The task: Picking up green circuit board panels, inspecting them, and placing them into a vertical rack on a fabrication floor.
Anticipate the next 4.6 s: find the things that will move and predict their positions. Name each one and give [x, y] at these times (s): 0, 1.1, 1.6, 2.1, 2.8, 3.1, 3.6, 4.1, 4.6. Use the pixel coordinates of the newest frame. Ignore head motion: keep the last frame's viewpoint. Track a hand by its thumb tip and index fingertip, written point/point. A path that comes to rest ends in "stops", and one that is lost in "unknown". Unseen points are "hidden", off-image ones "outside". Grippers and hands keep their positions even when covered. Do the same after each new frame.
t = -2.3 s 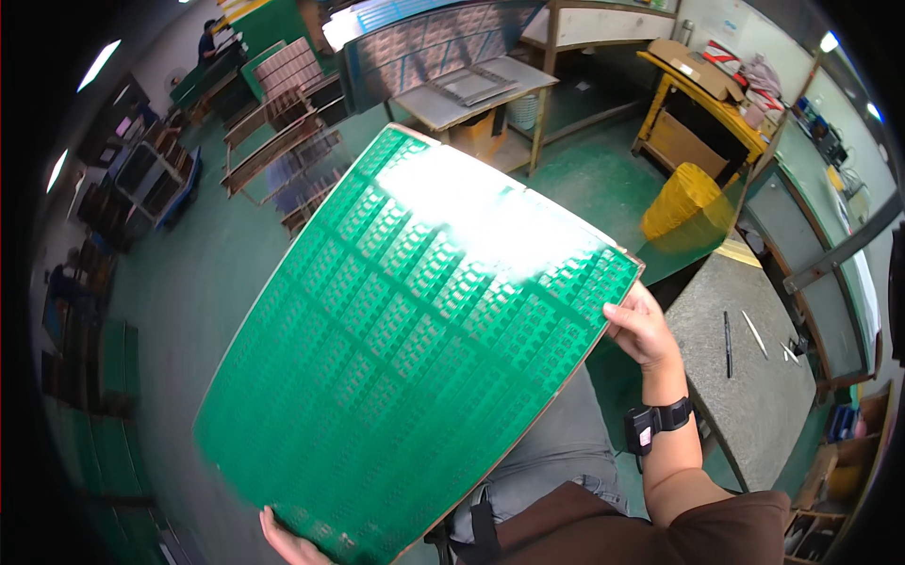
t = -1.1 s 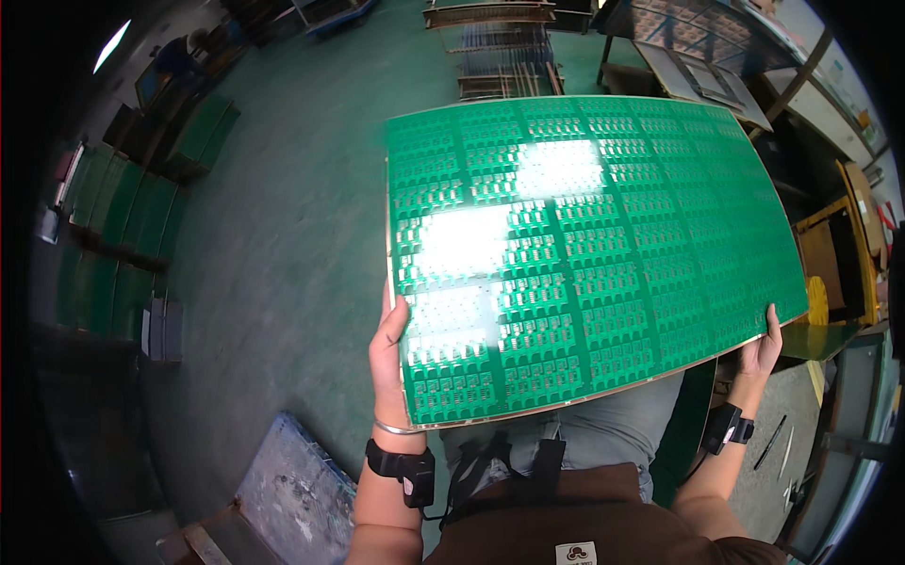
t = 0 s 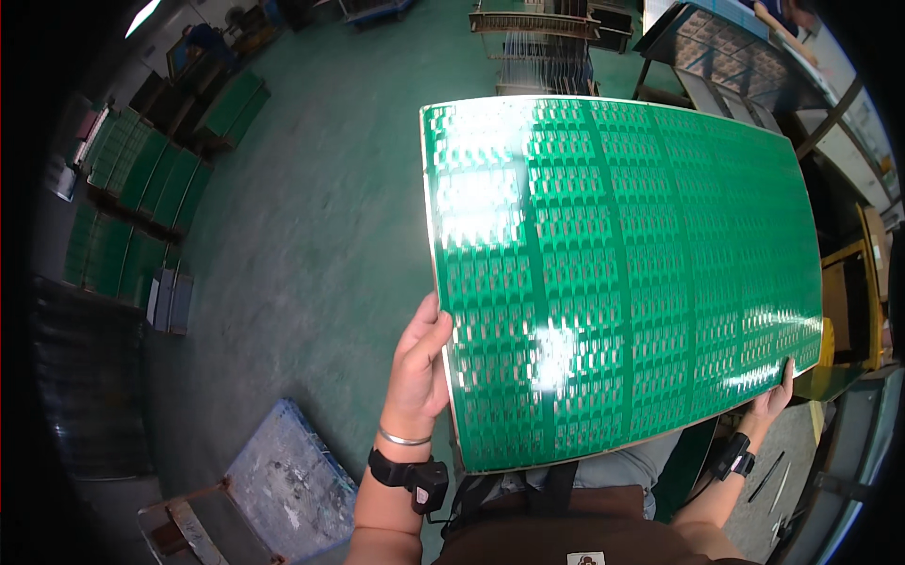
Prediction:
green circuit board panel: [636, 275] [618, 247] [621, 236] [620, 229] [641, 197] [644, 186] [630, 192] [630, 204] [632, 222]
left hand: [444, 312]/[459, 281] [412, 315]/[433, 303] [386, 323]/[403, 314] [356, 327]/[373, 314] [345, 329]/[360, 310] [339, 328]/[358, 308] [328, 330]/[351, 316] [322, 329]/[341, 320] [327, 327]/[343, 318]
right hand: [787, 362]/[782, 343] [772, 358]/[764, 339] [769, 355]/[761, 334] [762, 356]/[759, 330] [755, 367]/[758, 330] [748, 371]/[755, 332] [730, 384]/[744, 338] [723, 389]/[720, 346] [714, 387]/[714, 344]

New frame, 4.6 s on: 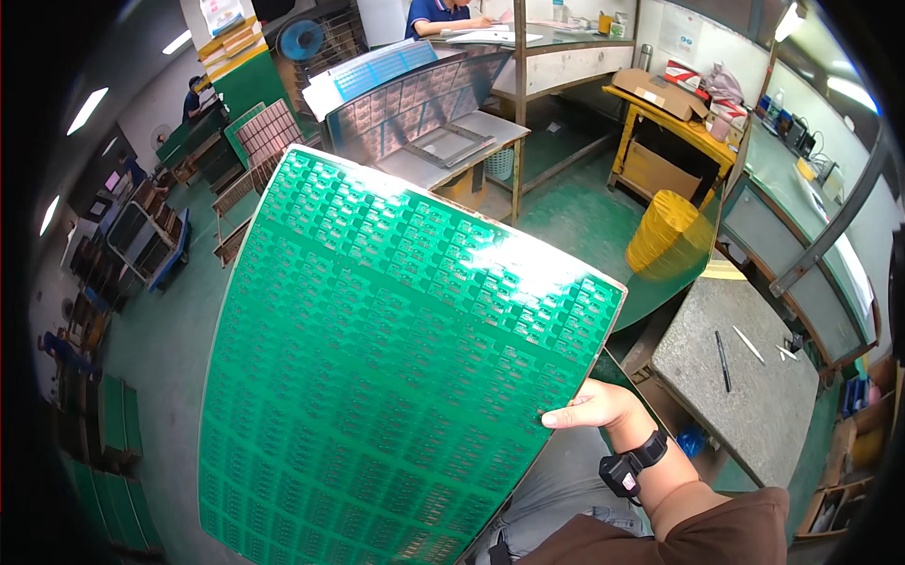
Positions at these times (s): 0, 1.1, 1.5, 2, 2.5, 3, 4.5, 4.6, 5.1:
green circuit board panel: [389, 367] [350, 429] [314, 418] [378, 466] [341, 441] [255, 400] [381, 412] [381, 415] [385, 394]
left hand: outside/[299, 560] outside outside outside/[228, 551] outside/[281, 534] [241, 537]/[243, 509] [295, 540]/[305, 527] [297, 543]/[305, 531] [299, 564]/[313, 553]
right hand: [546, 426]/[518, 396] [548, 265]/[529, 273] [551, 269]/[540, 255] [535, 236]/[516, 228] [511, 291]/[486, 290] [537, 297]/[510, 297] [620, 268]/[603, 260] [612, 273]/[595, 265] [575, 334]/[558, 280]

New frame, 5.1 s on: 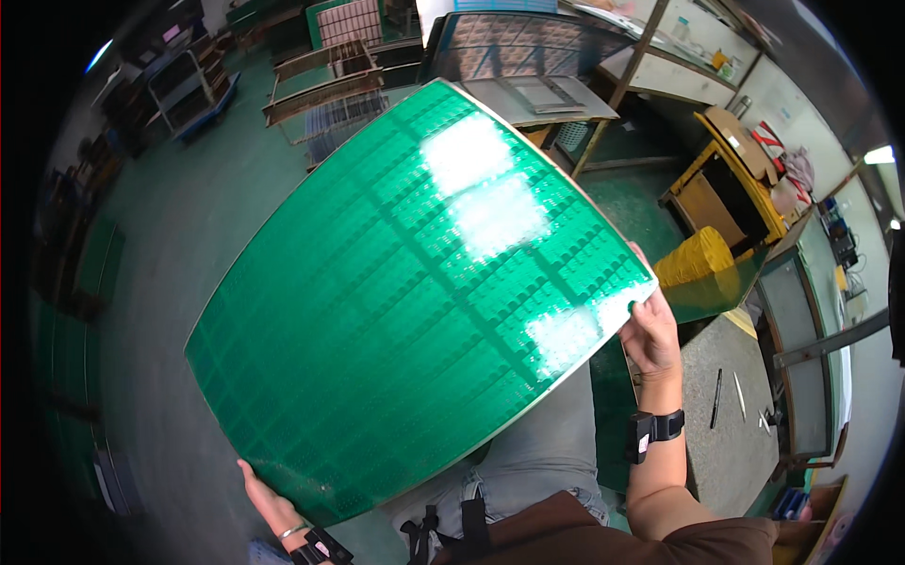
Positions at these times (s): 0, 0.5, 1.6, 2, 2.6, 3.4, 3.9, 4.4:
green circuit board panel: [417, 297] [402, 295] [429, 380] [442, 367] [396, 173] [340, 255] [334, 258] [345, 264]
left hand: [239, 459]/[257, 451] [236, 466]/[253, 457] [185, 410]/[191, 388] [216, 406]/[236, 379] [364, 359]/[378, 347] [444, 388]/[450, 387] [437, 380]/[445, 379] [439, 381]/[446, 379]
right hand: [641, 303]/[630, 252] [627, 316]/[613, 265] [651, 228]/[627, 217] [660, 233]/[627, 223] [448, 233]/[450, 185] [353, 245]/[341, 206] [348, 245]/[334, 209] [350, 249]/[341, 214]

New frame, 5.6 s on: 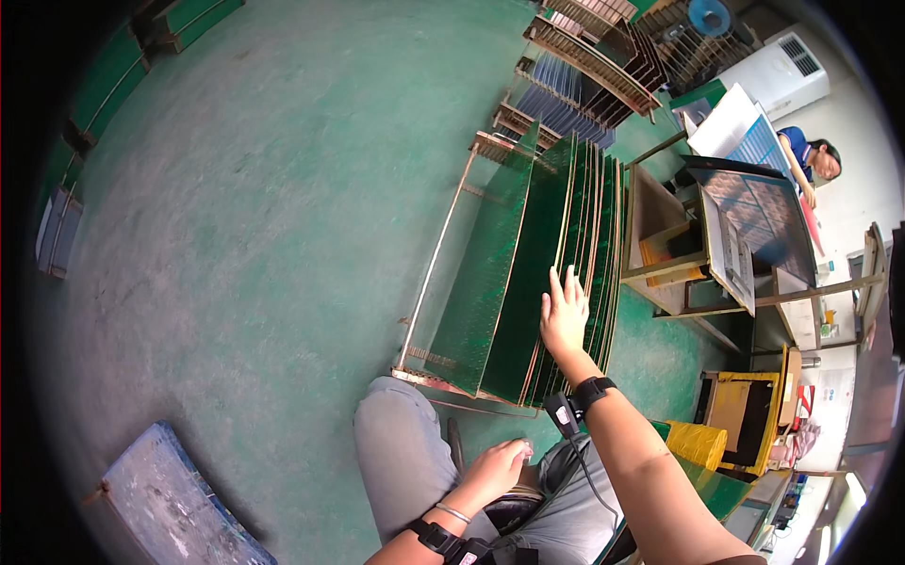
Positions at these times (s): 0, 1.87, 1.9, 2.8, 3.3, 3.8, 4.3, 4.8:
green circuit board panel: [537, 275] [706, 301] [711, 306] [667, 431] [678, 445] [672, 456] [623, 456] [577, 426]
right hand: [545, 296]/[555, 269] [759, 400]/[743, 396] [760, 417]/[744, 413] [720, 496]/[726, 474] [713, 525]/[726, 486] [725, 492]/[724, 469] [720, 475]/[718, 453] [706, 455]/[695, 442]

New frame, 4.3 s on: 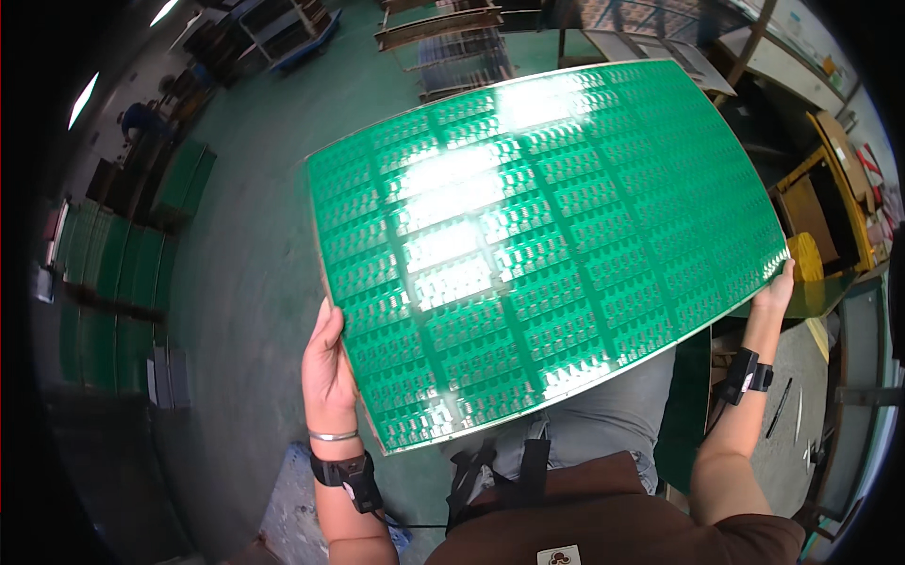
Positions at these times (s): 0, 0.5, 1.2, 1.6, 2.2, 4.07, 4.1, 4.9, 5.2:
green circuit board panel: [544, 240] [546, 258] [509, 241] [504, 258] [538, 244] [552, 175] [561, 173] [583, 92] [475, 118]
left hand: [338, 310]/[344, 277] [356, 304]/[369, 272] [302, 341]/[315, 330] [291, 350]/[304, 345] [293, 365]/[309, 351] [339, 310]/[324, 281] [335, 313]/[321, 284] [459, 282]/[464, 263] [496, 313]/[505, 300]
right hand: [790, 260]/[773, 236] [781, 257]/[763, 249] [758, 243]/[744, 249] [755, 233]/[746, 224] [761, 233]/[746, 220] [760, 277]/[760, 250] [756, 276]/[756, 248] [654, 243]/[666, 188] [537, 142]/[541, 107]

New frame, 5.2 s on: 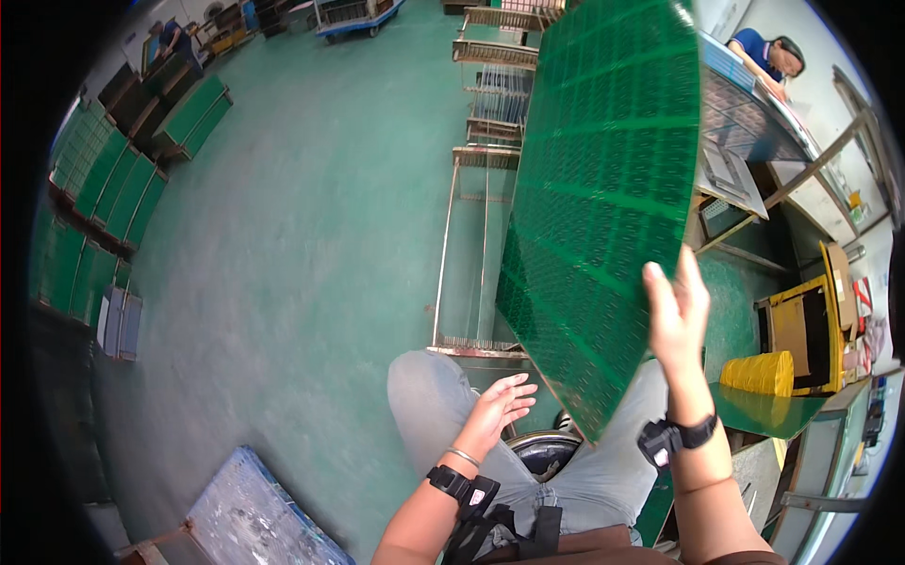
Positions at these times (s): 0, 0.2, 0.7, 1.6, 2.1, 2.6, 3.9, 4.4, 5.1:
green circuit board panel: [605, 219] [533, 225] [517, 224] [501, 234] [484, 241] [484, 241] hidden hidden hidden
green circuit board panel: hidden hidden hidden [525, 217] [525, 217] [528, 226] [634, 359] [618, 367] [697, 383]
left hand: [514, 389]/[524, 377] [509, 389]/[516, 381] [509, 393]/[516, 386] [508, 392]/[515, 385] [512, 388]/[521, 384] [515, 385]/[524, 378] [427, 329]/[440, 317] [419, 328]/[433, 314] [333, 349]/[352, 342]
right hand: [650, 268]/[661, 230] [564, 247]/[570, 213] [533, 212]/[534, 186] [500, 229]/[511, 220] [527, 250]/[537, 229] [539, 251]/[545, 257] [765, 412]/[764, 398] [759, 408]/[758, 395] [780, 424]/[771, 399]

